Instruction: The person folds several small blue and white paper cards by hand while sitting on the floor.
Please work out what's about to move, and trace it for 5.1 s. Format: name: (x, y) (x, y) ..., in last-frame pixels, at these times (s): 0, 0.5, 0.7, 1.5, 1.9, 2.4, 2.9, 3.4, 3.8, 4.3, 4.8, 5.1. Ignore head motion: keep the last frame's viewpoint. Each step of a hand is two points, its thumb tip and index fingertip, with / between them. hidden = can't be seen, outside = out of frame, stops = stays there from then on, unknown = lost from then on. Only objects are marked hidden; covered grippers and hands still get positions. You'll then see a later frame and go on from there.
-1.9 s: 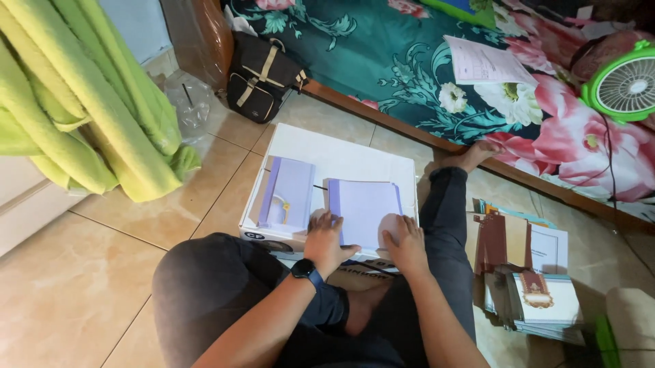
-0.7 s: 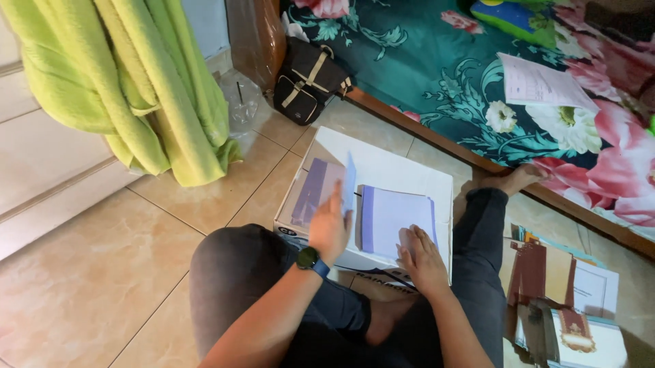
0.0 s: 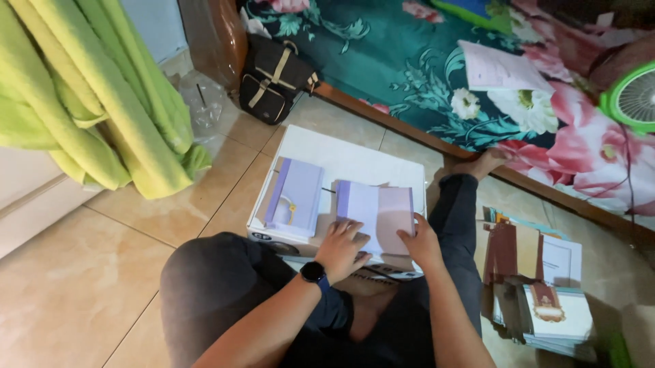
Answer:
lavender folded paper card: (297, 197) (297, 197) (297, 197) (297, 197) (306, 194) (385, 214) (374, 214) (376, 214) (376, 214) (376, 214) hidden hidden
lavender folded paper card: hidden hidden hidden hidden hidden (299, 193) (299, 193) (299, 193) (299, 193) (307, 189) (372, 210) (380, 216)
left hand: (369, 255)/(367, 238) (365, 247)/(357, 228) (365, 249)/(358, 228) (311, 211)/(280, 201) (327, 213)/(321, 204) (374, 250)/(367, 226) (366, 249)/(352, 227) (365, 243)/(348, 227) (334, 214)/(333, 203) (312, 214)/(287, 196) (380, 258)/(381, 241) (371, 250)/(362, 225)
right hand: (397, 233)/(412, 215) (380, 235)/(386, 217) (367, 219)/(369, 199) (366, 247)/(375, 223) (370, 239)/(376, 225) (408, 227)/(415, 222) (392, 232)/(405, 219) (382, 234)/(393, 216) (375, 237)/(372, 217) (373, 239)/(369, 221) (397, 228)/(396, 220) (400, 233)/(411, 219)

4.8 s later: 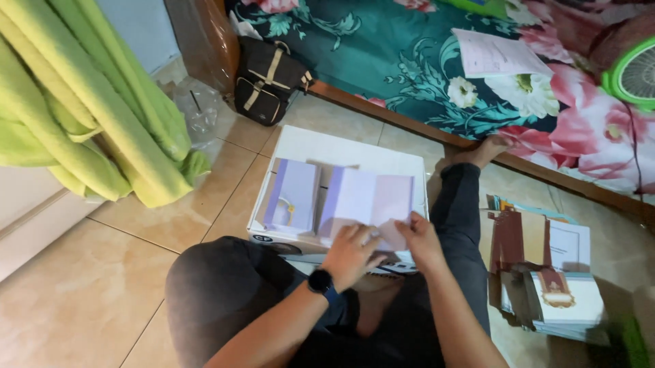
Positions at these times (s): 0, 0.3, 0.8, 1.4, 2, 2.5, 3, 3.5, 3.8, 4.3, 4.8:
lavender folded paper card: (293, 197) (293, 197) (293, 197) (293, 197) (293, 197) (333, 221) (373, 214) stops
left hand: (381, 256)/(380, 239) (372, 249)/(362, 224) (366, 248)/(358, 226) (366, 246)/(356, 224) (311, 211)/(277, 204) (370, 252)/(365, 249) (371, 248)/(358, 222) (372, 246)/(356, 222) (371, 247)/(358, 224) (370, 246)/(356, 224) (368, 246)/(352, 223)
right hand: (397, 225)/(396, 217) (401, 230)/(412, 215) (392, 237)/(403, 208) (369, 231)/(370, 208) (374, 259)/(376, 231) (377, 225)/(361, 224) (396, 222)/(409, 209) (400, 225)/(417, 207) (391, 231)/(407, 214) (370, 202)/(369, 183) (377, 254)/(371, 230)

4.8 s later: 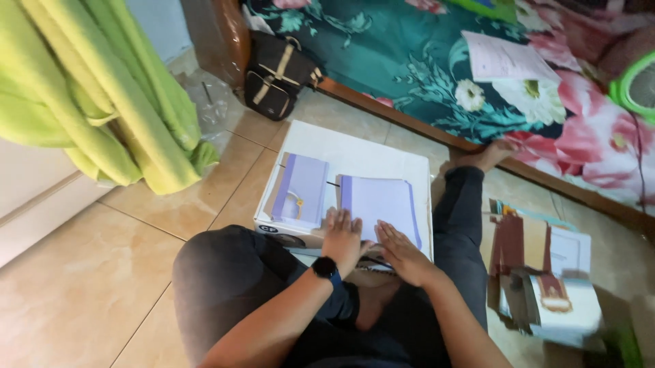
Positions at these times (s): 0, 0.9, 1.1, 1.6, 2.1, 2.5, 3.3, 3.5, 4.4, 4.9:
lavender folded paper card: (301, 190) (319, 185) (340, 203) (384, 212) stops
left hand: (373, 242)/(358, 219) (317, 201)/(308, 191) (363, 231)/(365, 221) (376, 249)/(366, 224) (374, 242)/(354, 218) (371, 244)/(356, 219) (370, 244)/(354, 218) (351, 212)/(339, 206) (329, 210)/(290, 203) (341, 218)/(336, 203)
right hand: (382, 251)/(377, 227) (386, 248)/(383, 235) (376, 216)/(369, 213) (408, 223)/(422, 211) (398, 229)/(409, 212) (395, 229)/(410, 212) (380, 250)/(381, 226) (381, 258)/(383, 228) (377, 257)/(383, 227) (384, 239)/(379, 226)

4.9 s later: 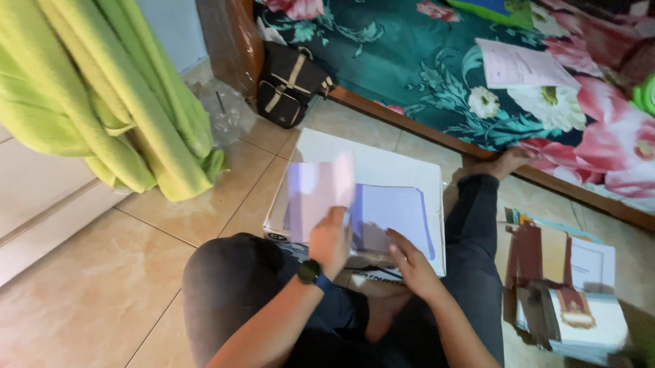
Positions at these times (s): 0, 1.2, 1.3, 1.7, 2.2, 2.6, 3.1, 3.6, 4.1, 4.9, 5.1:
lavender folded paper card: (323, 196) (388, 219) (388, 219) (388, 219) (388, 219) (388, 219) (388, 219) (388, 219) hidden hidden hidden
lavender folded paper card: hidden (312, 198) (312, 198) (312, 198) (312, 198) (312, 198) (312, 198) (330, 190) (390, 211) (390, 219) (390, 219)
left hand: (349, 226)/(344, 211) (382, 252)/(380, 235) (382, 253)/(380, 235) (384, 251)/(375, 227) (380, 249)/(370, 224) (376, 247)/(371, 238) (327, 217)/(301, 208) (326, 215)/(314, 202) (398, 261)/(396, 241) (384, 252)/(378, 228) (386, 253)/(379, 229)
right hand: (392, 249)/(387, 235) (400, 246)/(393, 226) (399, 238)/(392, 215) (390, 240)/(389, 216) (377, 212)/(383, 190) (388, 251)/(389, 228) (390, 259)/(395, 231) (389, 256)/(395, 229) (414, 231)/(422, 226) (405, 246)/(407, 230) (397, 231)/(393, 209)

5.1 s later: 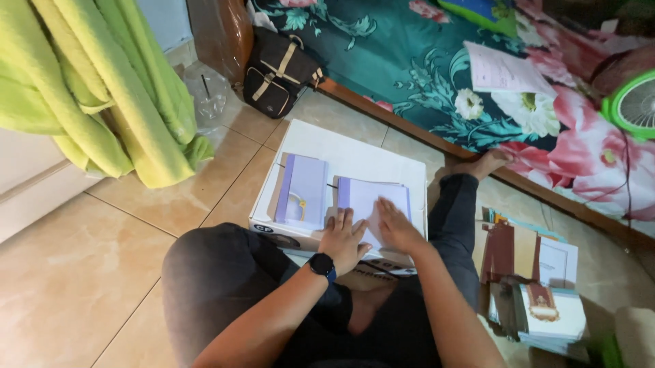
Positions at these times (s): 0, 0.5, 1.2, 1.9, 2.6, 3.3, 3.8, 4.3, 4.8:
lavender folded paper card: (303, 190) (303, 190) (303, 190) (303, 190) (367, 203) (383, 213) stops
left hand: (371, 244)/(365, 220) (371, 244)/(360, 218) (368, 201)/(357, 182) (325, 214)/(291, 192) (392, 245)/(395, 241) (380, 247)/(379, 229) (377, 247)/(376, 232) (375, 244)/(372, 229) (315, 197)/(296, 193)
right hand: (381, 223)/(378, 201) (376, 235)/(375, 213) (381, 237)/(381, 213) (382, 233)/(383, 215) (390, 228)/(385, 217) (406, 233)/(415, 220) (378, 211)/(379, 190) (382, 247)/(376, 225) (381, 246)/(378, 228)

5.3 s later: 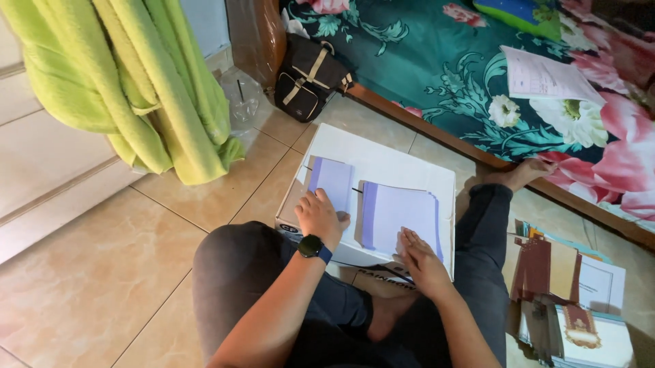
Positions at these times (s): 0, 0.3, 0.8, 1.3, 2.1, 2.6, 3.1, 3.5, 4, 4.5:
lavender folded paper card: (330, 187) (330, 187) (347, 189) (402, 208) (400, 217) stops
lavender folded paper card: hidden hidden hidden (325, 191) (325, 191) (325, 191) (325, 191) (325, 191) (325, 191) (348, 204)
left hand: (345, 216)/(319, 196) (343, 222)/(311, 201) (342, 215)/(328, 198) (413, 267)/(412, 250) (391, 253)/(377, 223) (393, 251)/(377, 222) (392, 247)/(373, 220) (388, 248)/(374, 221) (347, 213)/(309, 200) (380, 234)/(378, 216)
right hand: (402, 254)/(399, 235) (401, 253)/(399, 238) (401, 255)/(400, 236) (422, 238)/(424, 234) (416, 236)/(439, 221) (410, 249)/(412, 225) (390, 204)/(392, 186) (399, 271)/(397, 242) (394, 250)/(401, 252) (416, 234)/(396, 229)

